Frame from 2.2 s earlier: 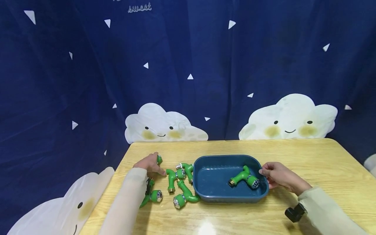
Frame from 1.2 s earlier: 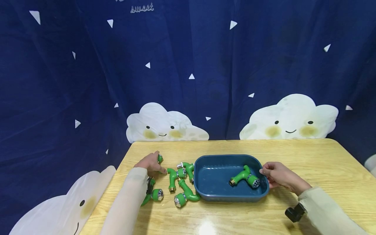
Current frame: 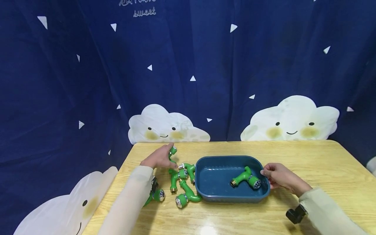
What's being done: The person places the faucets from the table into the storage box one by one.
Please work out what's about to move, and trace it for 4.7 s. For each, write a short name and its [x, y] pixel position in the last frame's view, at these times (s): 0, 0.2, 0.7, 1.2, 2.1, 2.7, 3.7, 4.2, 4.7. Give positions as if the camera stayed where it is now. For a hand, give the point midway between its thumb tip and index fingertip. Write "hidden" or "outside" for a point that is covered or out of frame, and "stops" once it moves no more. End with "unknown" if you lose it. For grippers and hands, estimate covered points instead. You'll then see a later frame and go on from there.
green faucet with green knob: [171, 155] [174, 154] [180, 152] [189, 153] [202, 158] [218, 163] [230, 170] [231, 171] [233, 172]
left hand: [178, 154] [181, 154] [186, 152] [196, 153] [209, 161] [223, 168] [233, 175] [235, 175] [237, 176]

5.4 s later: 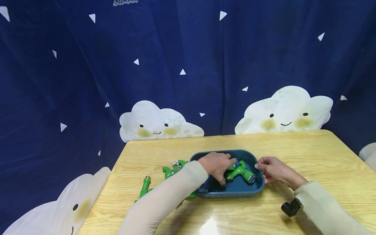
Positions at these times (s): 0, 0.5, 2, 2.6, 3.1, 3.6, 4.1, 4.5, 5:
left hand: [233, 173] [233, 173] [233, 173] [232, 166] [227, 153] [214, 144] [195, 143] [185, 145] [175, 151]

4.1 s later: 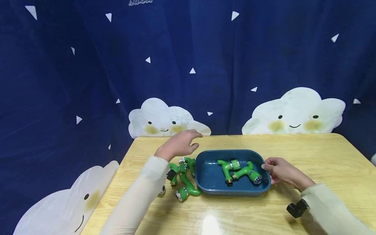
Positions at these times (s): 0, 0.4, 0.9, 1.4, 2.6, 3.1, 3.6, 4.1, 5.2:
left hand: [202, 141] [193, 143] [183, 148] [180, 151] [198, 167] [197, 168] [198, 168] [198, 167] [197, 165]

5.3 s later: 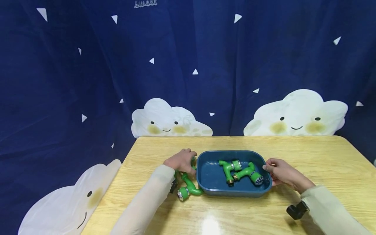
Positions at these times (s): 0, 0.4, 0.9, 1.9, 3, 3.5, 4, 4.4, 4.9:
green faucet with silver tip: [193, 162] [191, 160] [189, 158] [196, 154] [217, 166] [218, 167] [220, 169] hidden hidden
left hand: [198, 164] [197, 161] [196, 159] [204, 156] [226, 166] [226, 170] [225, 172] [223, 173] [223, 177]

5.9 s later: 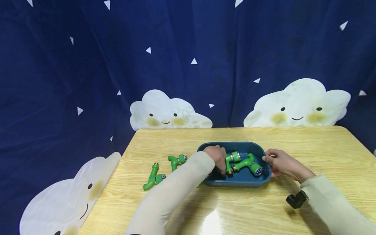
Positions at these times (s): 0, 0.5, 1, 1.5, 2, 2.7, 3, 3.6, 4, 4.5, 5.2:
left hand: [224, 164] [224, 164] [224, 165] [227, 154] [216, 145] [198, 142] [197, 141] [186, 146] [182, 150] [179, 160] [178, 157]

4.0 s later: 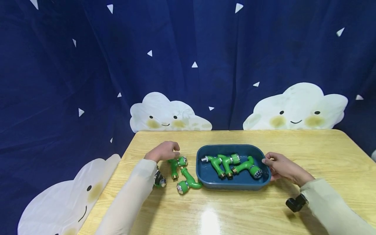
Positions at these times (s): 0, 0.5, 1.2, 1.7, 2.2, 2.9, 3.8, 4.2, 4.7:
green faucet with green knob: [176, 164] [176, 164] [175, 161] [173, 160] [176, 158] [176, 158] [175, 158] [175, 155] [179, 152]
left hand: [181, 153] [179, 162] [177, 159] [175, 157] [183, 156] [182, 158] [181, 158] [181, 157] [186, 152]

